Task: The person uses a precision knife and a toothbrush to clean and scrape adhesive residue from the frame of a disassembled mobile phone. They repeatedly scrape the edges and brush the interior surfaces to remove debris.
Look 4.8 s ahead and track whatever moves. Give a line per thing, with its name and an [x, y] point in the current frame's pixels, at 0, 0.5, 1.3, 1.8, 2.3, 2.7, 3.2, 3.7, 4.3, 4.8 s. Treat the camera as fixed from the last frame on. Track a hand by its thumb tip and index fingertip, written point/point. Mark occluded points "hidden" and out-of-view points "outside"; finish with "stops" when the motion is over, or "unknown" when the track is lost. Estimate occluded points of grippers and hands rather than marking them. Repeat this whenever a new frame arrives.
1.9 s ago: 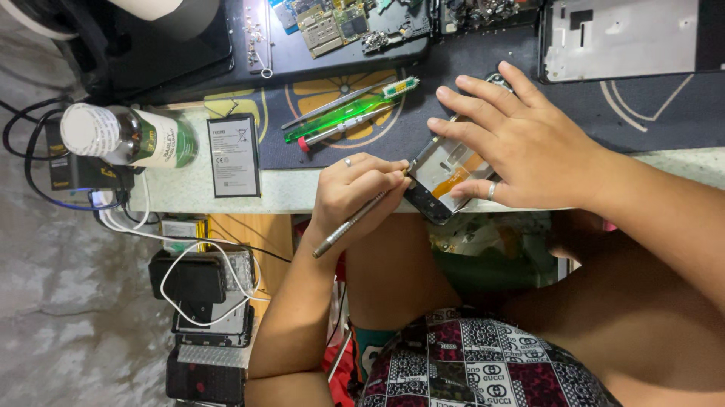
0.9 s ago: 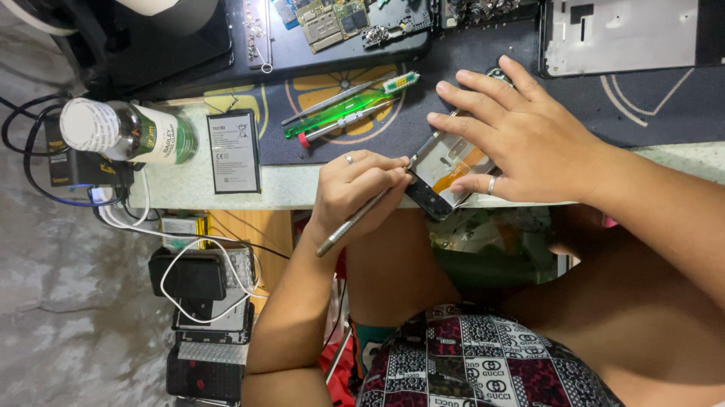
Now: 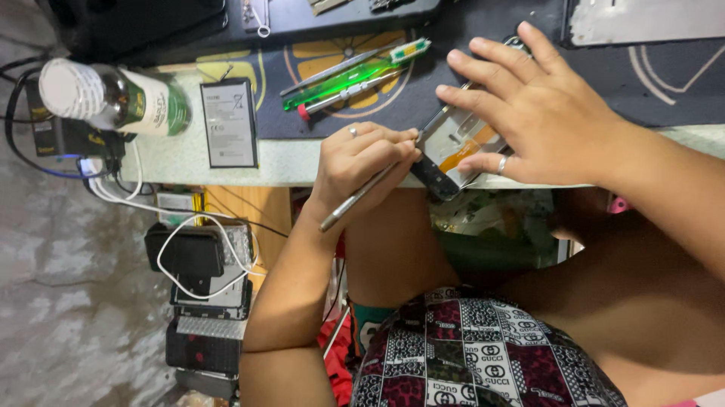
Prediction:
disassembled phone frame with orange ribbon cable: [478, 123] [481, 123] [482, 123] [480, 121] [480, 122] [482, 121] [479, 121] [481, 120] [482, 125] [493, 113]
right hand: [466, 169]/[446, 88] [465, 171]/[447, 92] [465, 172]/[449, 90] [467, 169]/[449, 91] [467, 169]/[450, 90] [465, 170]/[449, 90] [468, 169]/[448, 90] [468, 169]/[448, 89] [463, 154]/[446, 85] [440, 130]/[440, 127]

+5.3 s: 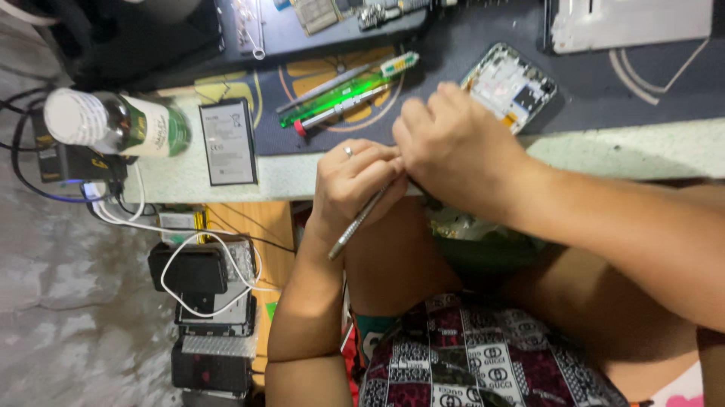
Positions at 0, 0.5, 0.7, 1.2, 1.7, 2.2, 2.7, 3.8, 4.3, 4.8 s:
silver precision knife: [367, 209] [368, 212] [368, 212] [368, 213] [368, 218] [371, 220] [368, 217] [376, 222] [370, 220] [362, 214]
disassembled phone frame with orange ribbon cable: [480, 120] [477, 126] [477, 126] [478, 129] [473, 133] stops
right hand: [417, 145]/[428, 141] [430, 130]/[425, 126] [438, 123]/[429, 120] [425, 110]/[428, 105] [519, 66]/[525, 95] [500, 182]/[494, 155] [446, 184]/[435, 108] stops

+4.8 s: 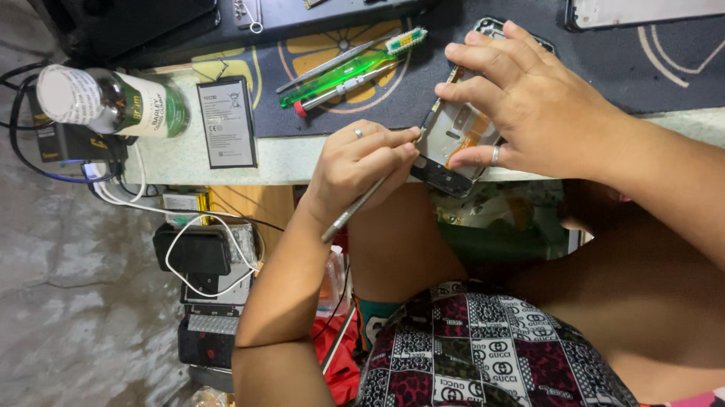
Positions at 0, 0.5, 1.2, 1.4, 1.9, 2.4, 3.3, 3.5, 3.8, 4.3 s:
silver precision knife: [368, 193] [375, 191] [370, 192] [366, 191] [369, 188] [373, 194] [373, 187] [368, 189] [368, 180] [369, 179]

